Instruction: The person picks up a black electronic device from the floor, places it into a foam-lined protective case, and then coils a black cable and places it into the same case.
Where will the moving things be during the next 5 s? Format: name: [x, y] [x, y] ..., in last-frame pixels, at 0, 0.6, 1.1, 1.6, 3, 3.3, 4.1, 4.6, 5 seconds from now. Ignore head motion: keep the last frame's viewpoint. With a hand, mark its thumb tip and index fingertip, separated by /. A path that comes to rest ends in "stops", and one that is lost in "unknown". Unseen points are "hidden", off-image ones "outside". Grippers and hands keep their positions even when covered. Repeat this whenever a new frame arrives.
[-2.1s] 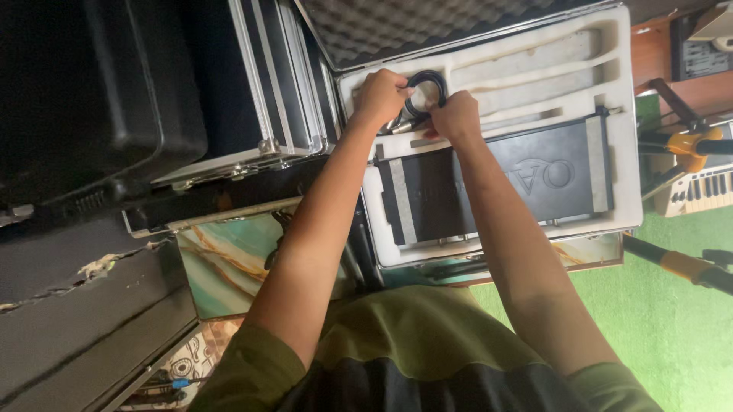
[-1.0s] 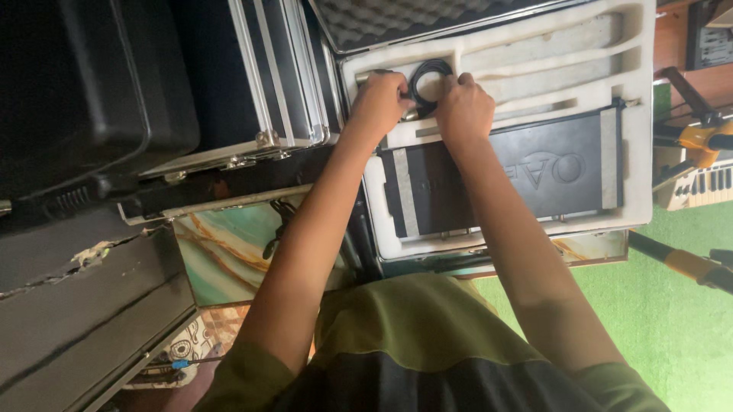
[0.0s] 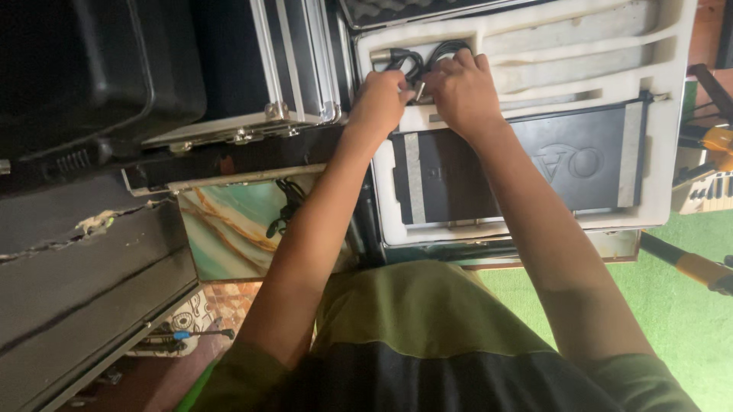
long black coiled audio cable: [287, 211] [287, 211] [287, 211] [287, 211] [287, 211] [298, 219] [282, 256] [268, 270] [282, 251]
left hand: [412, 93]/[402, 92] [410, 95]/[400, 92] [409, 208]/[401, 169] outside [179, 374]/[170, 364] [224, 304]/[210, 290] [186, 357]/[171, 342] [180, 402]/[105, 364] [195, 369]/[200, 336]
right hand: [436, 88]/[429, 82] [431, 93]/[418, 75] [473, 193]/[478, 164] outside [252, 334]/[256, 315] [270, 299]/[280, 291] [194, 374]/[200, 360] outside outside

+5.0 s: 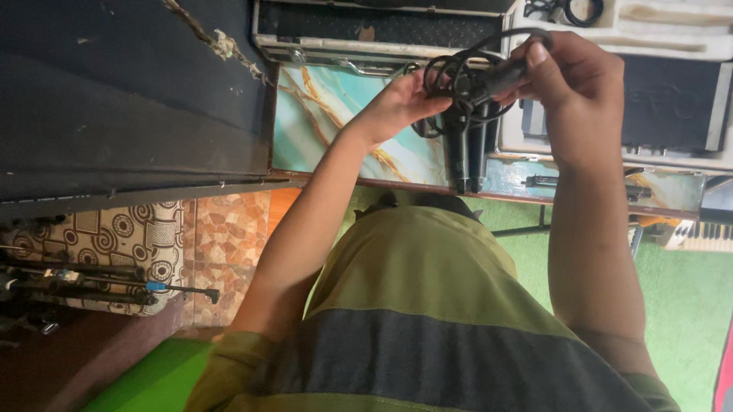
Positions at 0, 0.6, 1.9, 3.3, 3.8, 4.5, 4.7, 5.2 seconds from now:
long black coiled audio cable: [472, 82] [452, 92] [443, 113] [444, 85] [430, 74] [444, 83] [447, 86] [450, 98]
left hand: [445, 106]/[449, 83] [429, 103]/[439, 52] [442, 115]/[451, 50] [441, 67]/[445, 72] [426, 50]/[429, 57] [438, 67]/[444, 68] [441, 65]/[445, 76] [450, 76]/[453, 85]
right hand: [533, 49]/[516, 59] [530, 67]/[526, 46] [455, 121]/[472, 74] [483, 96]/[471, 80] [462, 135]/[450, 149] [477, 116]/[485, 97] [484, 114]/[501, 92] [487, 122]/[505, 98]

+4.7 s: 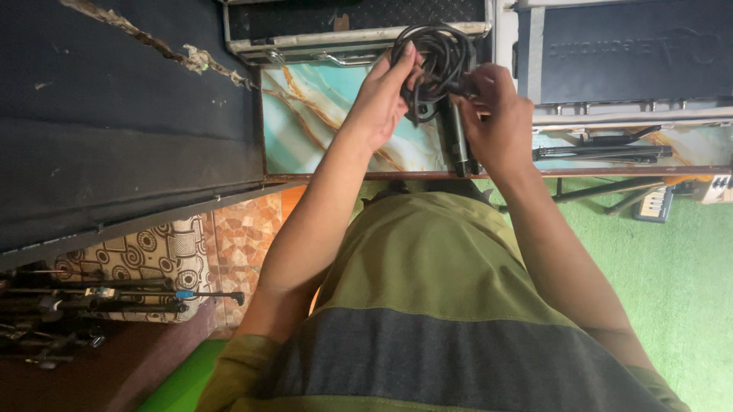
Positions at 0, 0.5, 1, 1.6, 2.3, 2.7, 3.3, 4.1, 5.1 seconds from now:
long black coiled audio cable: [433, 65] [439, 78] [432, 75] [445, 92] [448, 103] [461, 91] [495, 69] [617, 21] outside
left hand: [410, 49]/[417, 60] [421, 59]/[427, 68] [415, 56]/[424, 58] [431, 60]/[434, 79] [456, 81]/[453, 94] [450, 80]/[451, 77] [492, 31]/[482, 30] [599, 53]/[586, 42] outside
right hand: [460, 96]/[474, 70] [465, 103]/[480, 75] [464, 94]/[470, 83] [494, 72]/[487, 70] [453, 109]/[462, 59] [474, 103]/[506, 53] [505, 95]/[523, 33] [627, 38]/outside outside

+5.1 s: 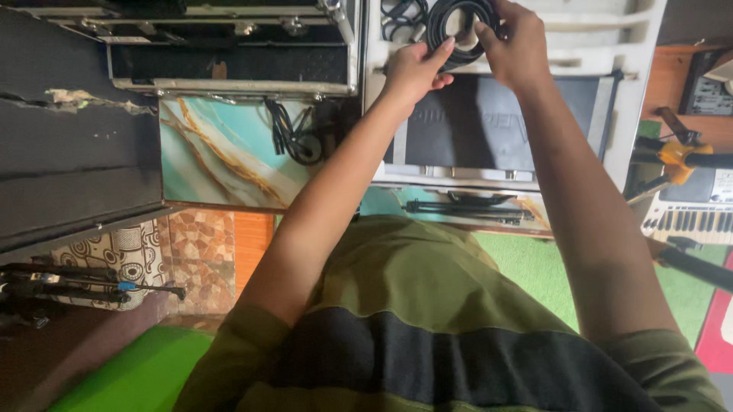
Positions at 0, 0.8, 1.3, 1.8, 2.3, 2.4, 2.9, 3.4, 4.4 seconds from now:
long black coiled audio cable: [460, 29] [450, 31] [455, 37] [455, 36] [456, 30] [455, 30] [446, 36] stops
left hand: [451, 43]/[453, 55] [451, 30]/[437, 21] [444, 16]/outside [443, 12]/outside [443, 5]/outside [440, 4]/outside [436, 10]/[434, 6] [433, 19]/outside [438, 17]/outside
right hand: [481, 28]/[486, 1] outside [472, 12]/outside [474, 22]/[480, 6] [482, 19]/outside [483, 19]/outside [468, 30]/[465, 27] [468, 27]/[463, 17] [454, 39]/[462, 12]

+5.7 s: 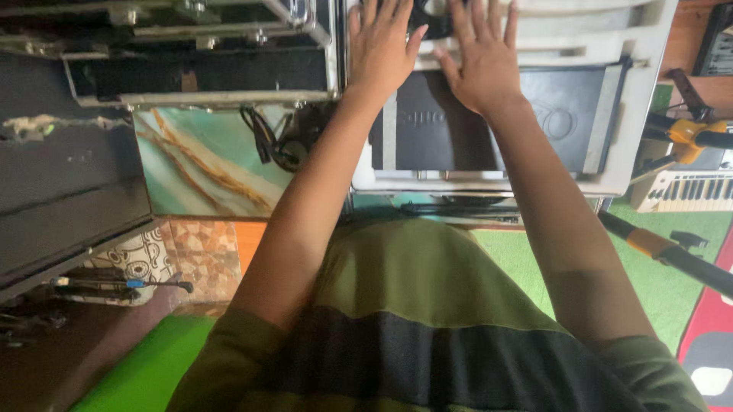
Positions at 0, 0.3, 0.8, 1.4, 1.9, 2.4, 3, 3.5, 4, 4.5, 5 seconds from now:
long black coiled audio cable: [432, 18] [429, 4] stops
black coiled power cord: [275, 138] [275, 138] [275, 138] [275, 138] [275, 138] [282, 147] [269, 159] [243, 172] [244, 165] [227, 170] [239, 174]
left hand: [423, 31]/outside [411, 83]/[394, 26] [338, 325]/[320, 254] outside [141, 303]/[138, 284] [209, 182]/[217, 173] [155, 220]/[170, 221] [99, 268]/[117, 214] [116, 254]/[85, 212] [46, 303]/[2, 256] [33, 275]/[44, 264]
right hand: [437, 57]/[457, 2] [487, 90]/[517, 39] [581, 316]/[612, 252] outside [220, 284]/[217, 258] [213, 210]/[235, 193] [180, 230]/[186, 211] [101, 304]/[84, 288] [123, 295]/[110, 278] [93, 299]/[104, 271] [96, 291]/[110, 260]

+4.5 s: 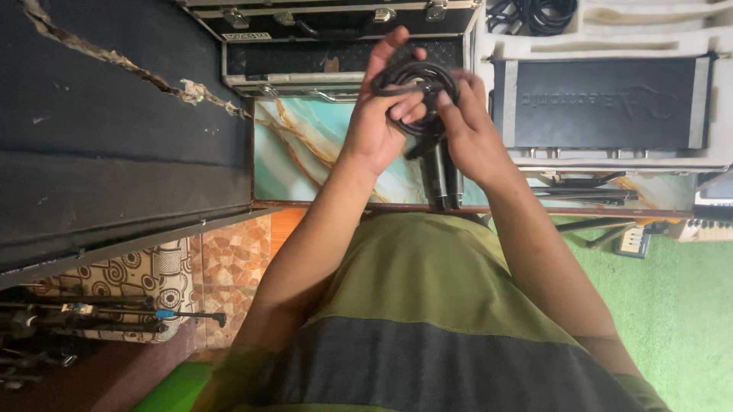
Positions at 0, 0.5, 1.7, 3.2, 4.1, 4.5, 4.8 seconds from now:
black coiled power cord: [417, 98] [422, 107] [437, 98] [467, 91] [479, 79] [497, 85] [514, 86]
left hand: [408, 90]/[400, 35] [402, 65]/[407, 61] [444, 80]/[444, 70] [482, 79]/[487, 72] [493, 58]/[483, 17] [524, 26]/[551, 22] [556, 36]/[574, 29]
right hand: [444, 96]/[440, 84] [437, 96]/[440, 79] [454, 93]/[463, 55] [485, 107]/[494, 75] [524, 92]/[522, 75] [548, 83]/[544, 70] [615, 77]/[580, 65]

